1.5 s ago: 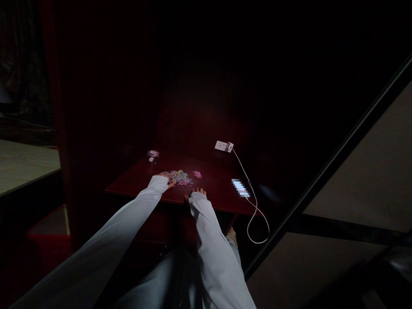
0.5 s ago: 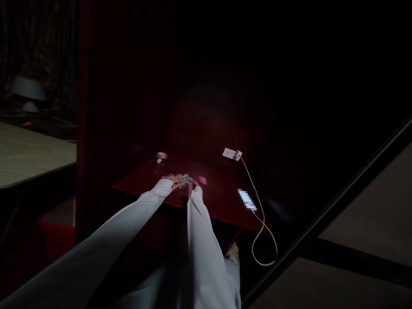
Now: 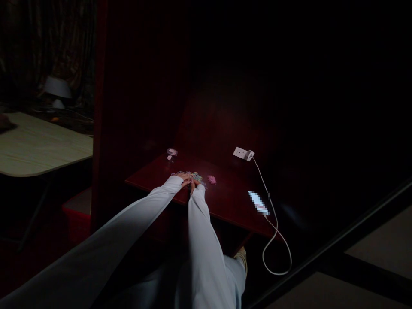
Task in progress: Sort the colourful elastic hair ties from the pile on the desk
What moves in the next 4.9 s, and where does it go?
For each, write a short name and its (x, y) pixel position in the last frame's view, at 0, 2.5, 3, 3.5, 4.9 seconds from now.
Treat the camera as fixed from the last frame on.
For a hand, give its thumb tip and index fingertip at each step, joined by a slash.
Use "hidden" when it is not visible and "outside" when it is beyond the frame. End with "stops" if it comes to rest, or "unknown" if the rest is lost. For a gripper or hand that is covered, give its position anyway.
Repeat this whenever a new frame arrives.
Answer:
left hand: (189, 180)/(190, 182) (190, 181)/(193, 180) (191, 181)/(193, 180) (192, 182)/(194, 182) (184, 177)/(182, 168)

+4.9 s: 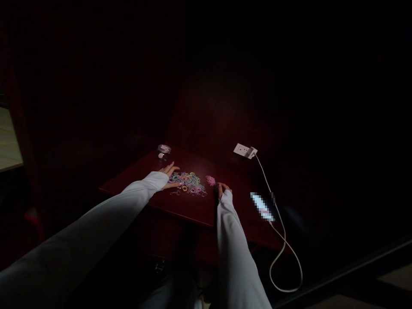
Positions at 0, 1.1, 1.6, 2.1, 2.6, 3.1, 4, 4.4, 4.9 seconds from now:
left hand: (179, 180)/(177, 168) (188, 175)/(186, 167) (192, 172)/(192, 169) (190, 170)/(188, 175) (186, 167)/(186, 167) (189, 167)/(189, 172) (187, 166)/(187, 168) (186, 168)/(185, 171) (184, 171)/(184, 173)
right hand: (220, 182)/(217, 183) (199, 182)/(201, 178) (194, 170)/(191, 171) (197, 178)/(190, 178) (211, 177)/(204, 179) (199, 182)/(196, 183) (201, 182)/(198, 182) (200, 184)/(198, 183) (204, 189)/(202, 185)

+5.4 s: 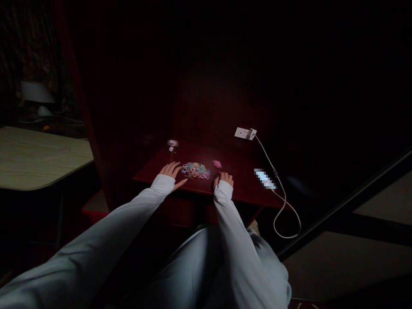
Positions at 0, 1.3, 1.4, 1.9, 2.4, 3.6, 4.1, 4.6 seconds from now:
left hand: (185, 178)/(183, 166) (184, 177)/(185, 161) (184, 177)/(184, 161) (185, 178)/(184, 161) (184, 178)/(181, 167) (184, 169)/(184, 170) (187, 174)/(185, 174) (187, 163)/(187, 167)

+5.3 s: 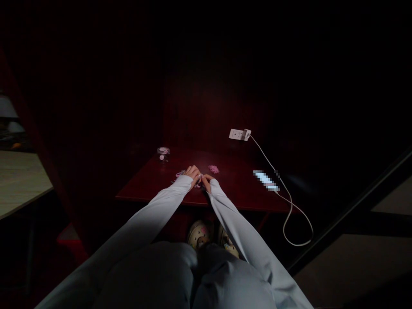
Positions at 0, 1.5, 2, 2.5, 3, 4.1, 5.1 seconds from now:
left hand: (197, 174)/(199, 178) (199, 175)/(200, 177) (198, 175)/(198, 177) (191, 167)/(192, 173) (196, 172)/(197, 176) (200, 188)/(199, 171) (189, 171)/(193, 167)
right hand: (200, 172)/(199, 181) (201, 173)/(202, 182) (202, 172)/(202, 181) (211, 169)/(209, 178) (206, 168)/(204, 175) (206, 179)/(201, 174) (204, 180)/(199, 175)

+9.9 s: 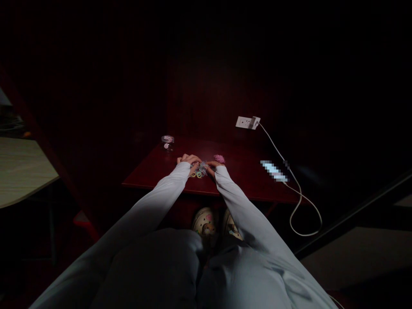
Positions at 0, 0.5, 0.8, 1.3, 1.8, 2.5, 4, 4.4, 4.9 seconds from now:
pile of colourful elastic hair ties: (200, 169) (201, 169) (200, 170) (200, 169) (200, 170) (200, 170) (193, 168) stops
left hand: (197, 163)/(201, 164) (197, 166)/(199, 166) (200, 164)/(201, 163) (199, 164)/(200, 165) (197, 161)/(199, 164) (197, 164)/(198, 165) (182, 155)/(185, 157) stops
right hand: (203, 166)/(203, 164) (205, 163)/(204, 163) (206, 163)/(204, 163) (205, 164)/(203, 164) (206, 163)/(204, 164) (207, 164)/(205, 163) (200, 165)/(201, 159) (185, 170)/(190, 162) (189, 163)/(190, 162)

